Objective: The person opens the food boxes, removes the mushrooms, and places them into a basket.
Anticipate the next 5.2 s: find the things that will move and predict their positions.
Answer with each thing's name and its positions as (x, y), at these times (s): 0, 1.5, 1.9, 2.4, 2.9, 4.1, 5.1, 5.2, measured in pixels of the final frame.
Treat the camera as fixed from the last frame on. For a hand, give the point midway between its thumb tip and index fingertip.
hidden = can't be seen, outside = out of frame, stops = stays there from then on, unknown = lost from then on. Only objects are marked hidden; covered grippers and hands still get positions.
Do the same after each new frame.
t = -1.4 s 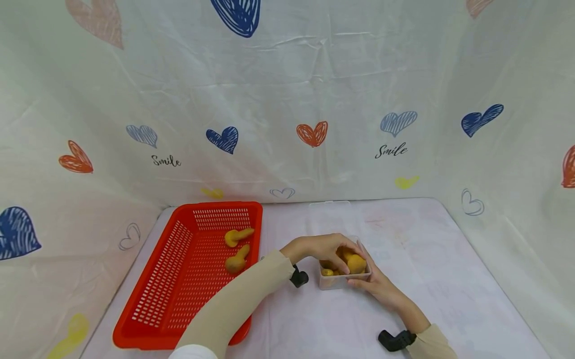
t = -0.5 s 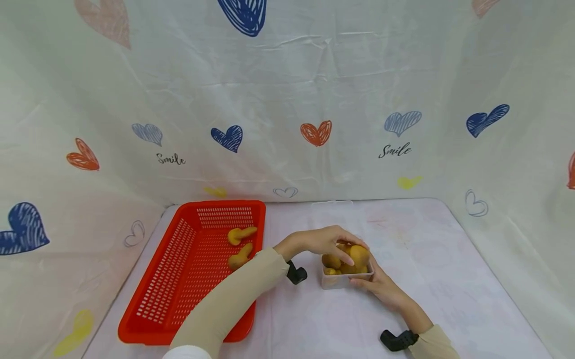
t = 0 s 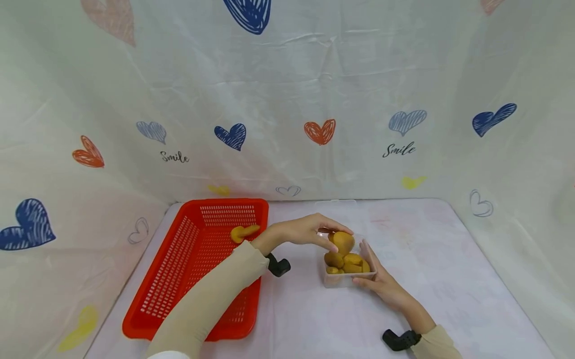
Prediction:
yellow-brown mushroom: (341, 241) (235, 231) (226, 238) (221, 243) (222, 247) (225, 251) stops
left hand: (343, 245) (237, 232) (226, 240) (221, 245) (223, 248) (225, 238) (281, 228) (288, 231)

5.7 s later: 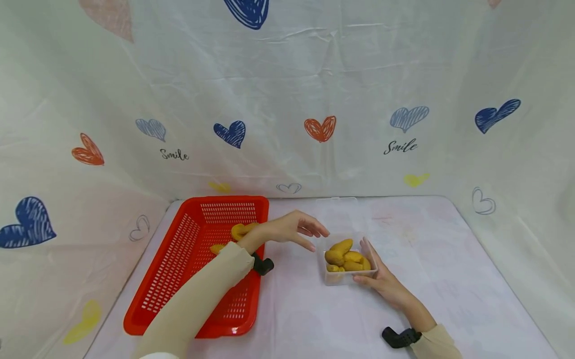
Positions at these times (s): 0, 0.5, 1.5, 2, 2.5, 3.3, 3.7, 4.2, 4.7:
yellow-brown mushroom: (337, 252) (337, 252) (339, 253) (340, 253) (346, 255) (342, 245) (316, 230) (266, 221) (236, 224)
left hand: (319, 243) (335, 252) (339, 255) (338, 261) (341, 260) (337, 248) (309, 235) (258, 225) (228, 227)

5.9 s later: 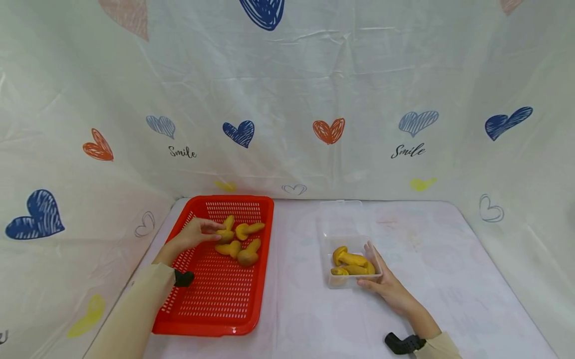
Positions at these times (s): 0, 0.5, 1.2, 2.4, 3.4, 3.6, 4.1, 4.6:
left hand: (218, 235) (218, 231) (247, 219) (327, 243) (341, 273) stops

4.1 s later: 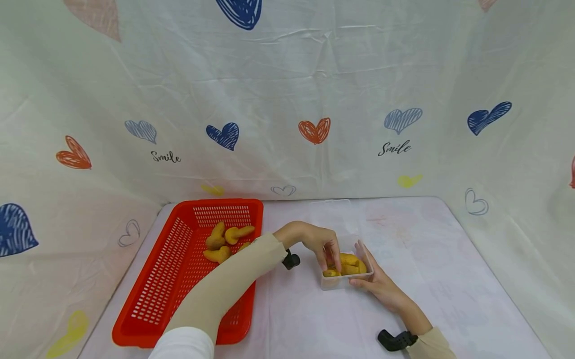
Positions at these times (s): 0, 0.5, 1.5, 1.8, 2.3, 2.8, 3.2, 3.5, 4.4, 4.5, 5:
yellow-brown mushroom: (332, 272) (331, 273) (334, 273) (335, 272) (335, 267) (332, 258) (313, 251) (294, 240) (216, 224) (211, 224) (199, 224)
left hand: (331, 275) (330, 277) (333, 280) (334, 280) (341, 269) (336, 256) (315, 246) (294, 236) (208, 218) (203, 218) (194, 218)

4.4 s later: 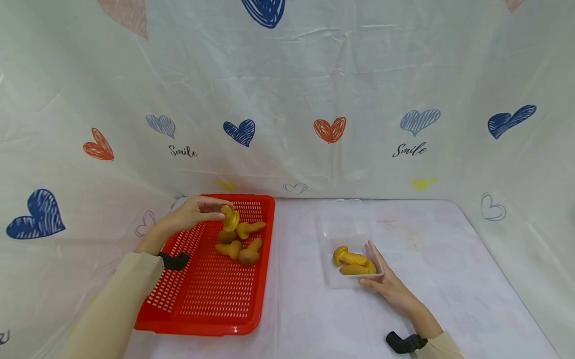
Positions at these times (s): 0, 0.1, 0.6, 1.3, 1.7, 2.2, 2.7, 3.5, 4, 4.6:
yellow-brown mushroom: (230, 218) (225, 218) (213, 218) (219, 226) stops
left hand: (222, 213) (217, 212) (208, 212) (219, 221) (226, 218) (250, 207) (290, 211) (350, 247) (361, 266) (360, 272)

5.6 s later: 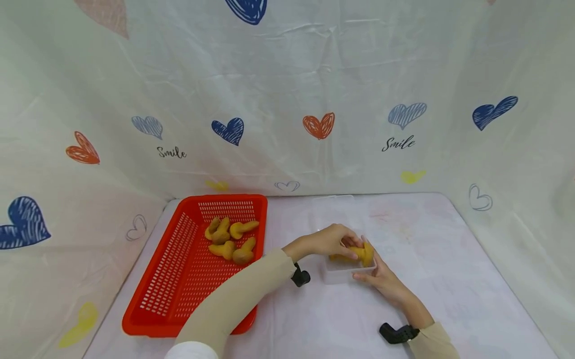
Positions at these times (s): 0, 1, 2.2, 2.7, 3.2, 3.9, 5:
yellow-brown mushroom: (361, 253) (303, 235) (228, 273) (229, 277) (228, 279) (227, 278) hidden
left hand: (358, 256) (300, 238) (224, 277) (227, 280) (224, 277) (255, 230) (342, 249)

